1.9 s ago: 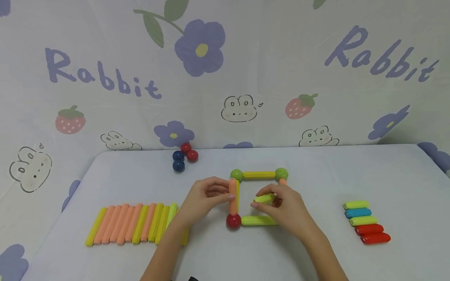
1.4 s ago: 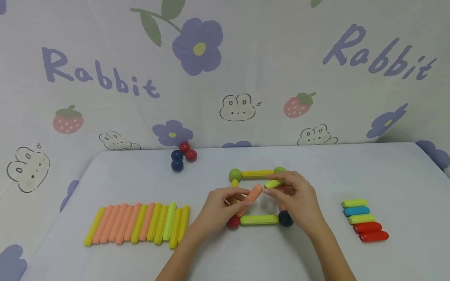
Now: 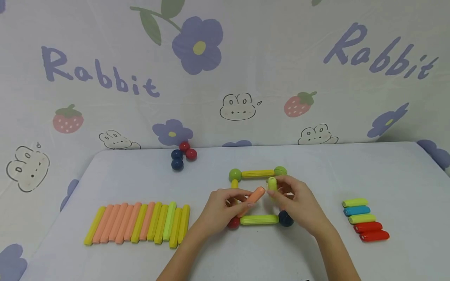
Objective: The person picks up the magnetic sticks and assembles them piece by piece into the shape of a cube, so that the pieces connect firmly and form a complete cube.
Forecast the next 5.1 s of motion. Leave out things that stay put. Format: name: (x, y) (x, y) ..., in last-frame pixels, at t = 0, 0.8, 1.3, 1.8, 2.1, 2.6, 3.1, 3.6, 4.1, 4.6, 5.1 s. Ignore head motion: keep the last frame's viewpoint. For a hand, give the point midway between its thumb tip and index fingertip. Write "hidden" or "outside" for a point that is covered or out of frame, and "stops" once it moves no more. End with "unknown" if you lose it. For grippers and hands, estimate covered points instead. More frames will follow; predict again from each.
long yellow magnetic stick: (184, 223) (184, 223) (184, 223) (184, 223) (184, 223) (184, 223) (184, 223) (184, 223) (184, 223) (184, 223) (199, 223)
left hand: (255, 195) (246, 187) (239, 183) (239, 184) (237, 183) (264, 180) (268, 182) (267, 181) (235, 181) (194, 199) (214, 213)
right hand: (268, 182) (274, 172) (274, 175) (281, 176) stops

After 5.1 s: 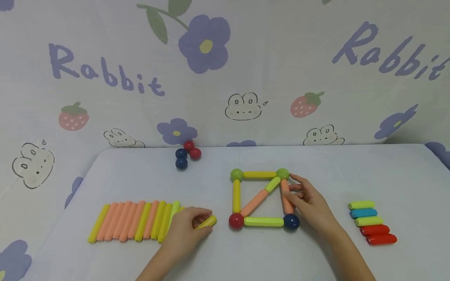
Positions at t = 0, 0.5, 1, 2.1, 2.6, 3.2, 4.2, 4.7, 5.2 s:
long yellow magnetic stick: (206, 224) (213, 214) (227, 180) (236, 160) stops
dark blue magnetic ball: (181, 164) (181, 164) (181, 164) (181, 164) (181, 164) (182, 163) (190, 157) (220, 138) (235, 142)
left hand: (218, 213) (224, 199) (232, 169) (241, 152) (226, 143) (190, 155) (201, 153) (228, 138) (239, 142)

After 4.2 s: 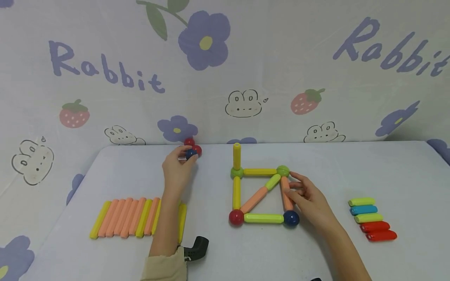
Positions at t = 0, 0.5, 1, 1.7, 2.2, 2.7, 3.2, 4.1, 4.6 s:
long yellow magnetic stick: (182, 222) (182, 222) (182, 222) (182, 222) (182, 222) (188, 219) (198, 222) (234, 203) (234, 202)
dark blue magnetic ball: (191, 155) (220, 136) (235, 139) stops
left hand: (201, 150) (228, 136) (239, 139) (204, 148) (186, 187) (203, 207) (214, 210) (239, 189) (221, 161)

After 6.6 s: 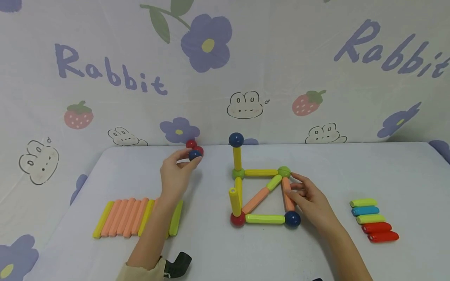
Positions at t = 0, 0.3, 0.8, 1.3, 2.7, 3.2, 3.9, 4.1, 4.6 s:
dark blue magnetic ball: (195, 156) (210, 163) (228, 180) (235, 186) stops
long lime magnetic stick: (176, 219) (176, 219) (176, 219) (176, 219) (180, 213) (192, 222) (200, 206) (207, 193) (223, 171)
left hand: (203, 152) (216, 161) (234, 176) (239, 181) (195, 198) (205, 212) (210, 189) (214, 177) (228, 159)

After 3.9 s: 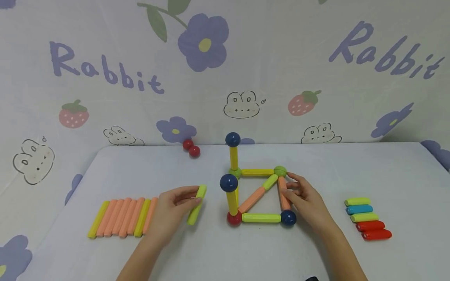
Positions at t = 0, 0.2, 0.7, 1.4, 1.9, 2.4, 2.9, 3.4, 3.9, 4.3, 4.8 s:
long lime magnetic stick: (197, 205) (203, 192) (219, 170) (230, 162) stops
long yellow magnetic stick: (165, 215) (165, 215) (165, 215) (165, 215) (165, 215) (165, 215) (165, 215) (165, 215) (165, 215) (168, 218) (185, 221)
left hand: (207, 188) (211, 176) (224, 158) (235, 158) (235, 156) (236, 157) (221, 157) (195, 162) (176, 185) (178, 196) (196, 213)
right hand: (282, 178) (282, 178) (282, 178) (283, 178) (282, 178) (282, 178) (288, 177) (325, 170) (347, 182) (344, 189) (345, 189)

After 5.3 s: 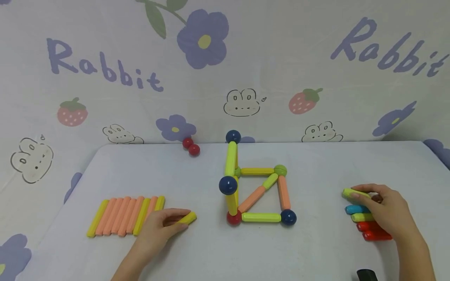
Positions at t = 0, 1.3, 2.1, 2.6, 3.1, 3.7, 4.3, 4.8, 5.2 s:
long yellow magnetic stick: (186, 219) (239, 205) (251, 211) (249, 230) (249, 231) (207, 186) (216, 186) (223, 189) (228, 177)
short lime magnetic stick: (356, 194) (302, 183) (279, 199) (269, 190) (250, 182) (184, 148) (199, 160) (216, 162) (225, 158)
left hand: (197, 211) (243, 196) (252, 202) (258, 207) (252, 196) (204, 159) (212, 166) (223, 168) (231, 166)
right hand: (347, 185) (295, 177) (272, 191) (279, 176) (282, 172) (281, 183) stops

